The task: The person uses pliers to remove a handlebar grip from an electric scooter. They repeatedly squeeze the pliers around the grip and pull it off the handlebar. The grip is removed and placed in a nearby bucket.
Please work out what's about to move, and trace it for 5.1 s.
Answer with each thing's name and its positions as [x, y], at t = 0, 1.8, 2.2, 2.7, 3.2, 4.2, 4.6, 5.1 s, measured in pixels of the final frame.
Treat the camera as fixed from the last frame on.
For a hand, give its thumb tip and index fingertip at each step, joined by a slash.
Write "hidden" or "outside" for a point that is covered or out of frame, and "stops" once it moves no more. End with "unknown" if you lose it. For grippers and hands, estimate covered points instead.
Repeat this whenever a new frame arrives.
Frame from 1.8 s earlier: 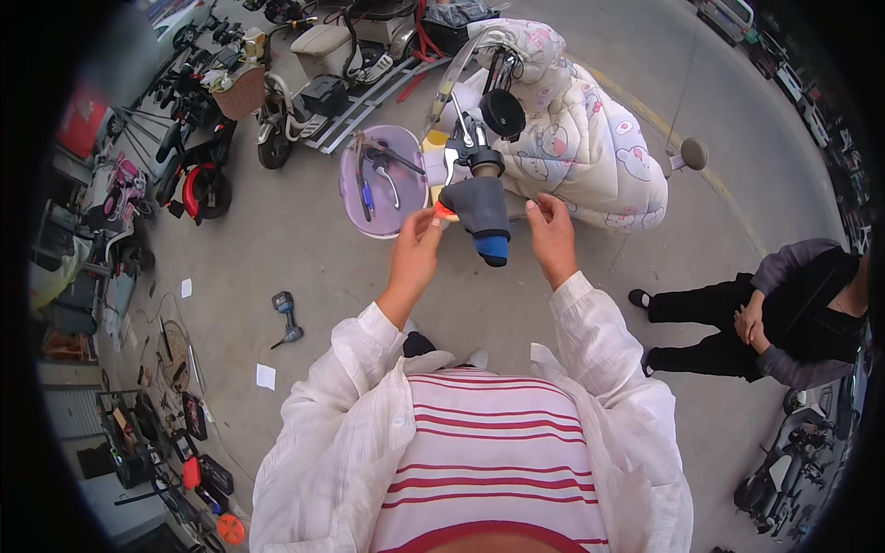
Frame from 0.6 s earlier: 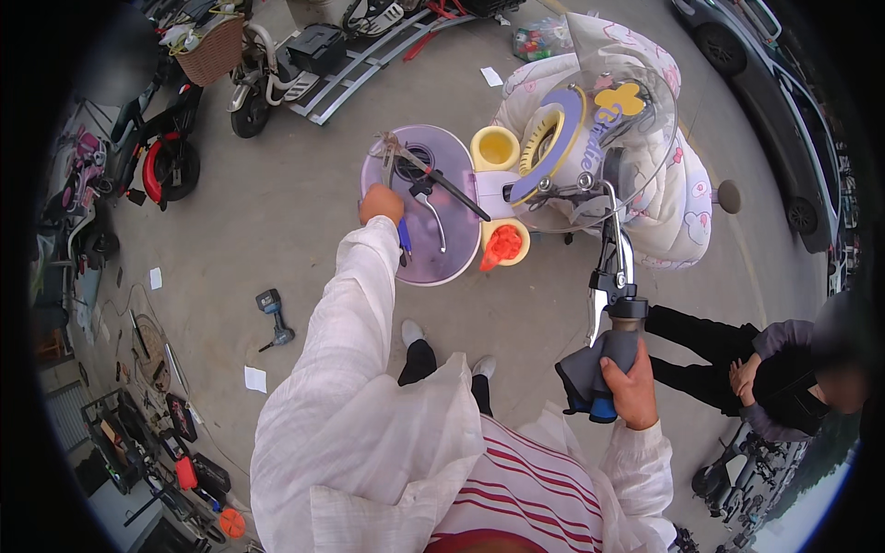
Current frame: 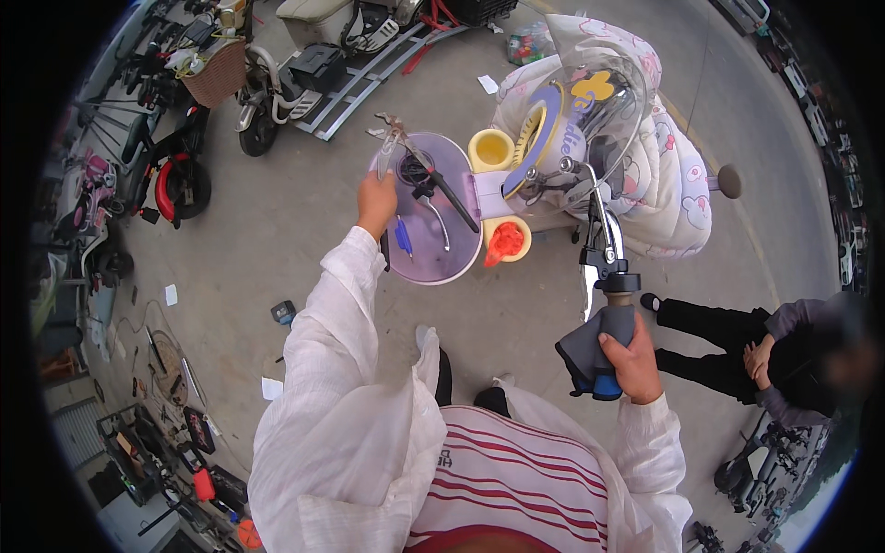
long pliers with dark handles: [407, 155] [670, 329] [662, 328] [660, 333] [670, 345] [664, 343] [657, 340] [630, 337]
gray and blue fabric grip cover: [596, 354] [622, 362] [622, 362] [622, 362] [622, 362] [600, 346] [599, 338] [560, 336]
scooter handlebar with mirror and windshield: [592, 187] [609, 193] stops
left hand: [389, 171]/[386, 181] [639, 324]/[647, 319] [636, 318]/[649, 306] [623, 331]/[632, 315] [647, 333]/[656, 320] [656, 318]/[652, 325] [665, 314]/[655, 317] [627, 308]/[617, 317]
right hand: [605, 337]/[610, 314] [738, 327]/[741, 316] [721, 327]/[723, 314] [722, 325]/[723, 314] [714, 336]/[714, 324] [692, 353]/[664, 344] [684, 352]/[661, 335] [660, 348]/[636, 329]

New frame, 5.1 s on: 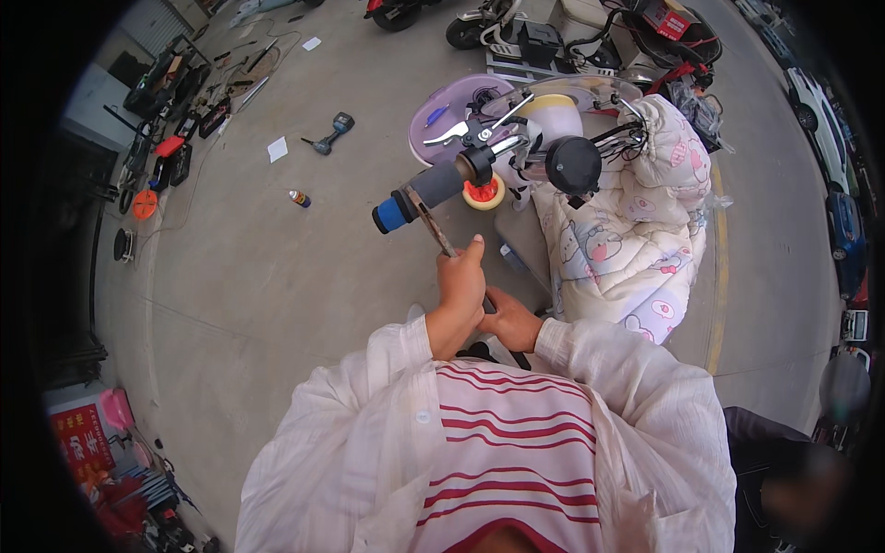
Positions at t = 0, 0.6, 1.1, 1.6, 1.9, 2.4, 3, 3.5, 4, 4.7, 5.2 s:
long pliers with dark handles: [454, 257] [438, 255] [420, 255] [436, 245] [457, 258] [476, 270] [466, 253] [463, 262] [467, 260] [473, 263] [463, 253]
gray and blue fabric grip cover: [418, 196] [410, 200] [399, 207] [415, 198] [425, 199] [419, 198] [422, 197] [424, 201] [421, 199] [427, 200] [408, 186]
left hand: [477, 239]/[468, 253] [461, 248]/[454, 256] [448, 246]/[440, 243] [463, 247]/[454, 252] [476, 245]/[469, 260] [474, 229]/[475, 244] [503, 292]/[519, 303] [495, 278]/[507, 299] [500, 280]/[512, 296] [507, 295]/[512, 305] [503, 285]/[502, 292]
right hand: [469, 322]/[475, 301] [453, 312]/[457, 278] [437, 285]/[433, 251] [447, 300]/[446, 258] [469, 324]/[469, 289] [485, 323]/[496, 325] [489, 332]/[496, 334] [534, 321]/[502, 323] [499, 344]/[502, 334] [493, 344]/[507, 333] [471, 332]/[505, 335]

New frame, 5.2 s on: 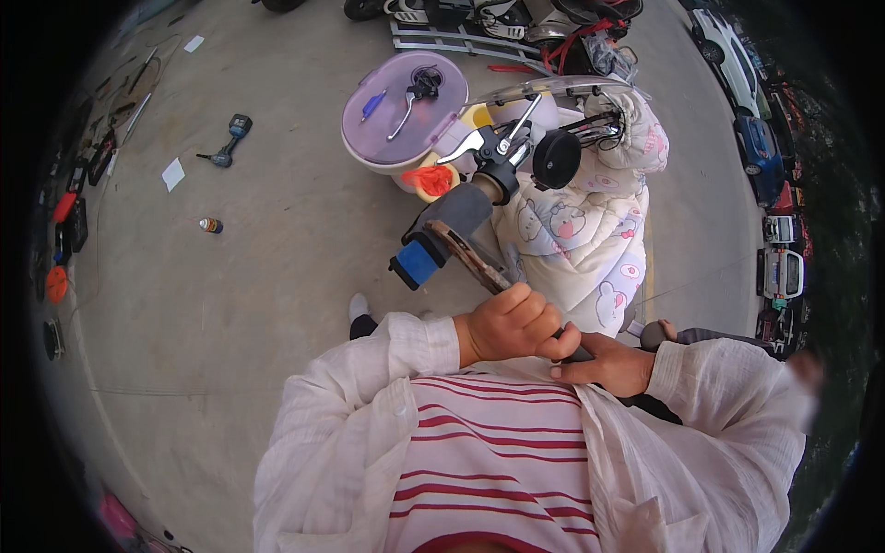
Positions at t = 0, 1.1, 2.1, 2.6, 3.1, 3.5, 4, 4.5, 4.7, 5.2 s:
long pliers with dark handles: [501, 288] [526, 301] [561, 324] [562, 333] [562, 336] [567, 336] [564, 303] [545, 261] [542, 246] [527, 236]
gray and blue fabric grip cover: [442, 231] [455, 229] [316, 199] [439, 248] [435, 241] [466, 218] [464, 220] [462, 215] [467, 211] [455, 229]
left hand: [556, 315]/[567, 326] [458, 268]/[417, 200] [257, 242]/[280, 196] [393, 251]/[422, 219] [445, 205]/[428, 190] [482, 198]/[455, 169] [475, 206]/[455, 171] [461, 229]/[447, 192] [477, 229]/[456, 191] [499, 240]/[508, 241]
right hand: [553, 372]/[553, 352] [585, 368]/[572, 353] [576, 401]/[565, 382] [562, 405]/[555, 384] [559, 405]/[552, 385] [562, 404]/[558, 390] [595, 388]/[578, 373] [596, 336]/[576, 326] [596, 314]/[585, 306] [599, 314]/[589, 306]

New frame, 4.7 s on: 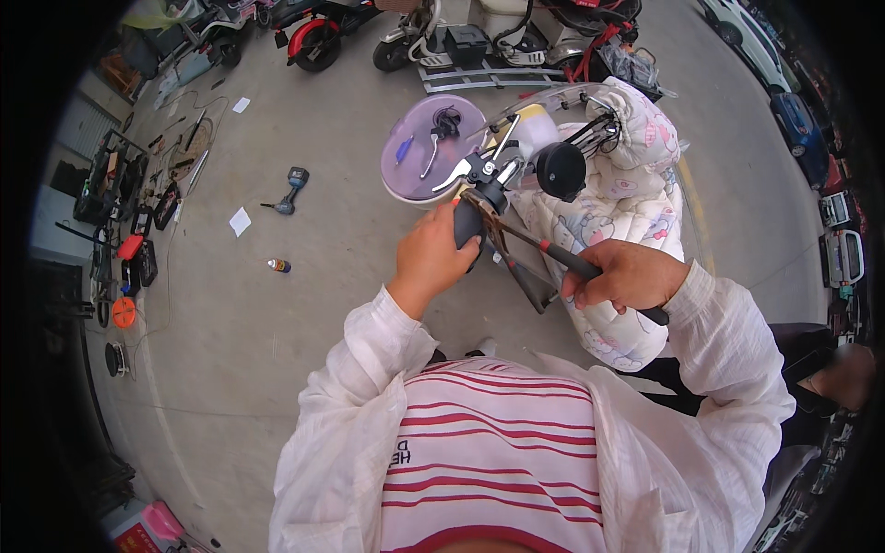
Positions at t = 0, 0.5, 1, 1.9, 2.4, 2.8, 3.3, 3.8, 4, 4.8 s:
long pliers with dark handles: [523, 246] [524, 243] [537, 261] [540, 266] [530, 273] [503, 270] [503, 265] [505, 266] [512, 273] [505, 270]
gray and blue fabric grip cover: [466, 228] [453, 244] stops
left hand: [476, 242]/[455, 213] [507, 252]/[526, 255] [537, 233]/[553, 253] [557, 255]/[543, 263] [532, 251]/[532, 260] [531, 267]/[533, 261] [544, 274]/[534, 268] [554, 265]/[542, 259] [567, 269]/[547, 262] [558, 269]/[542, 264]
right hand: [581, 303]/[575, 298] [584, 302]/[578, 297] [576, 305]/[584, 298] [596, 283]/[554, 291] [554, 279]/[537, 300] [526, 291]/[527, 293] [521, 298]/[521, 301] [517, 294]/[519, 304] [514, 303]/[514, 314] [511, 307]/[511, 320]

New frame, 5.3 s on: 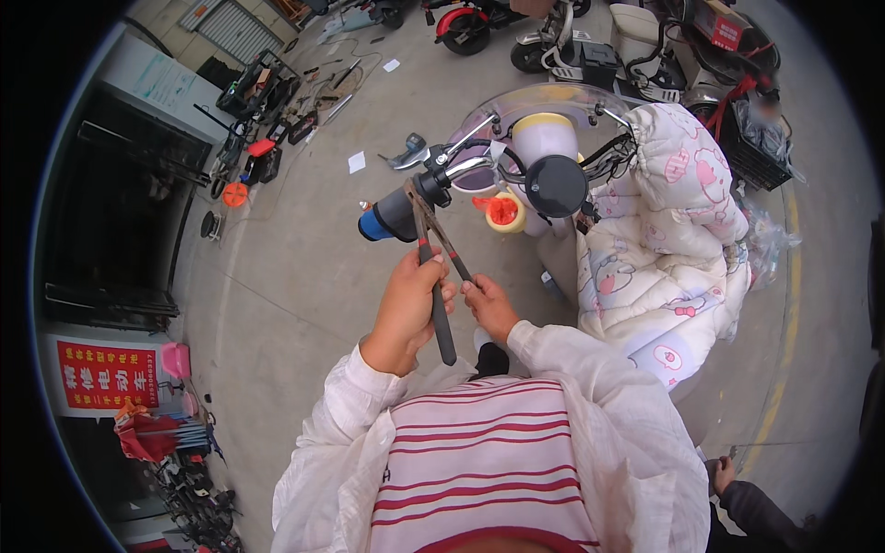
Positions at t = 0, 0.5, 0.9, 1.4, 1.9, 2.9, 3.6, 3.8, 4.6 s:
long pliers with dark handles: [436, 249] [434, 257] [435, 260] [426, 251] [419, 249] [415, 250] [434, 265] [437, 267] [449, 263]
left hand: [441, 260]/[442, 252] [447, 273]/[443, 266] [451, 276]/[444, 266] [424, 268]/[430, 264] [398, 272]/[414, 269] [401, 285]/[412, 277] [449, 288]/[442, 273] [452, 286]/[444, 273] [467, 261]/[475, 274]
right hand: [462, 286]/[464, 297] [457, 290]/[456, 303] [458, 288]/[457, 301] [462, 288]/[465, 300] [468, 288]/[474, 291] [458, 292]/[464, 299] [448, 291]/[449, 305] [452, 288]/[453, 303] [446, 337]/[463, 301]

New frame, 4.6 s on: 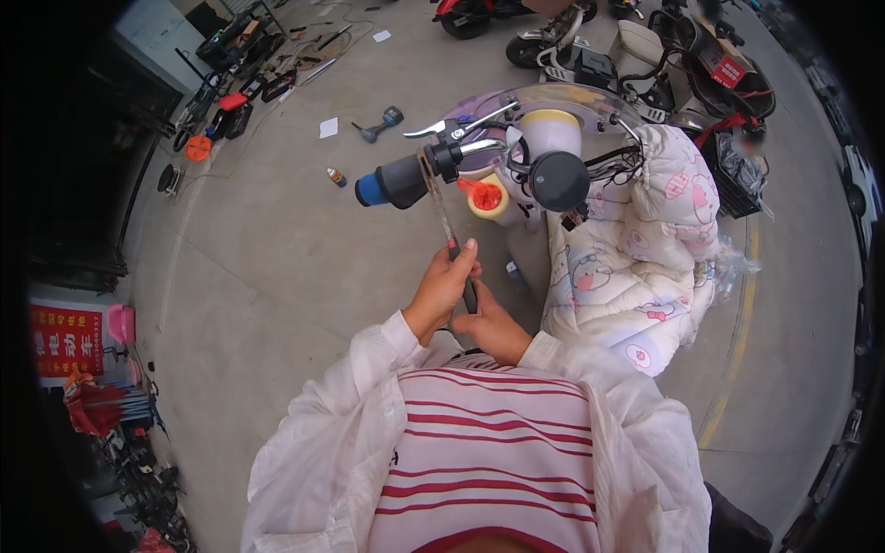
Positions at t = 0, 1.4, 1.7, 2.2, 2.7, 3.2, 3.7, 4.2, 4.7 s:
long pliers with dark handles: [451, 241] [445, 235] [443, 230] [445, 226] [466, 221] [458, 206] [446, 229] [458, 221] [465, 222]
gray and blue fabric grip cover: [394, 182] [391, 184] [394, 184] [399, 199] [414, 184] [394, 184] [403, 195] [411, 186] [394, 184]
left hand: [472, 241]/[472, 255] [470, 230]/[465, 247] [470, 234]/[464, 248] [467, 221]/[456, 225] [480, 235]/[470, 245] [490, 204]/[489, 226] [472, 240]/[462, 240] stops
right hand: [445, 317]/[457, 281] [453, 295]/[465, 292] [451, 290]/[463, 273] [446, 256]/[451, 242] [459, 295]/[466, 281] [500, 333]/[496, 323] [448, 271]/[456, 258] [452, 288]/[461, 272] [474, 315]/[490, 316]

